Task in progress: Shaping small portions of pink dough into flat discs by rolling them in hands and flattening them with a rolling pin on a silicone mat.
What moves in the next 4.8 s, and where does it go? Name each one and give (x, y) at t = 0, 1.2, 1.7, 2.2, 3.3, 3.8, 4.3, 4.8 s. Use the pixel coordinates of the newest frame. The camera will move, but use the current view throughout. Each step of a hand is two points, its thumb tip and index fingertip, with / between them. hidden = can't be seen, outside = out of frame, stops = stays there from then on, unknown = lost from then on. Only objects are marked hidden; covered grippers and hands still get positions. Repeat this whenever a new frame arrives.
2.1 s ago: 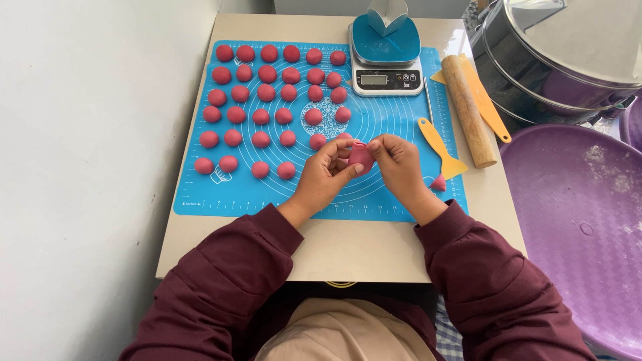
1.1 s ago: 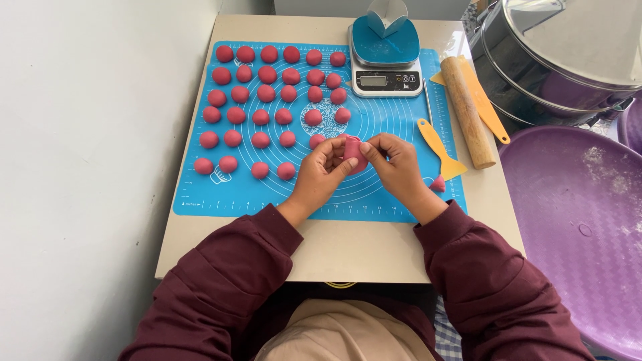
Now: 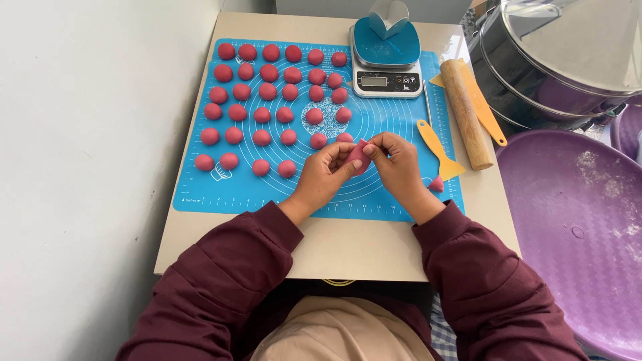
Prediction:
flattened pink dough disc: (358, 156) (359, 161) (361, 161) (361, 158) (345, 151) stops
left hand: (363, 160)/(362, 149) (359, 164)/(360, 152) (364, 171)/(363, 155) (365, 166)/(362, 150) (350, 151)/(349, 142) (348, 148)/(346, 143) (343, 145)/(343, 144) (341, 143)/(340, 140)
right hand: (363, 141)/(366, 153) (379, 134)/(362, 136) (379, 135)/(358, 134) (385, 131)/(366, 135) (358, 140)/(359, 151) (352, 145)/(357, 151) (351, 147)/(358, 155) (355, 146)/(360, 156)

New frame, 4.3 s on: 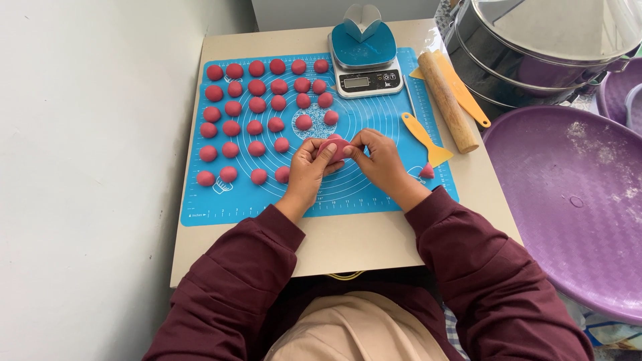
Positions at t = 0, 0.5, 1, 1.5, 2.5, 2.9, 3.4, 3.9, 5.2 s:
flattened pink dough disc: (335, 149) (334, 148) (334, 146) (338, 150) (339, 155) (344, 152) stops
left hand: (334, 144)/(333, 143) (331, 143)/(330, 140) (328, 141)/(328, 139) (339, 147)/(337, 143) (351, 164)/(340, 140) (349, 160)/(333, 133) (345, 155)/(335, 132) (345, 154)/(339, 134) (346, 161)/(342, 137)
right hand: (341, 145)/(349, 152) (345, 144)/(351, 154) (345, 148)/(349, 154) (344, 146)/(351, 150) (345, 141)/(345, 140) (357, 131)/(360, 154) (357, 132)/(358, 151) (351, 136)/(355, 151) (365, 128)/(351, 135)

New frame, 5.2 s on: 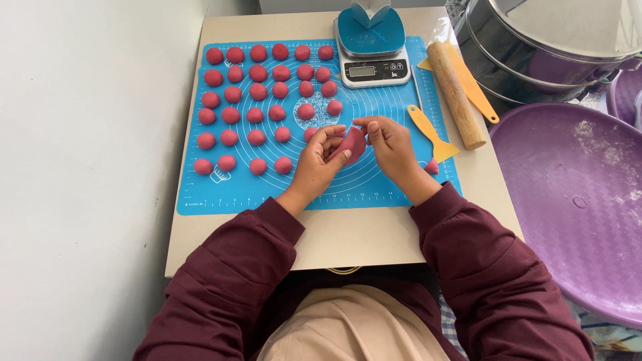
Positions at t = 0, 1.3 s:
right hand: (369, 119)/(355, 126) (350, 136)/(355, 139)

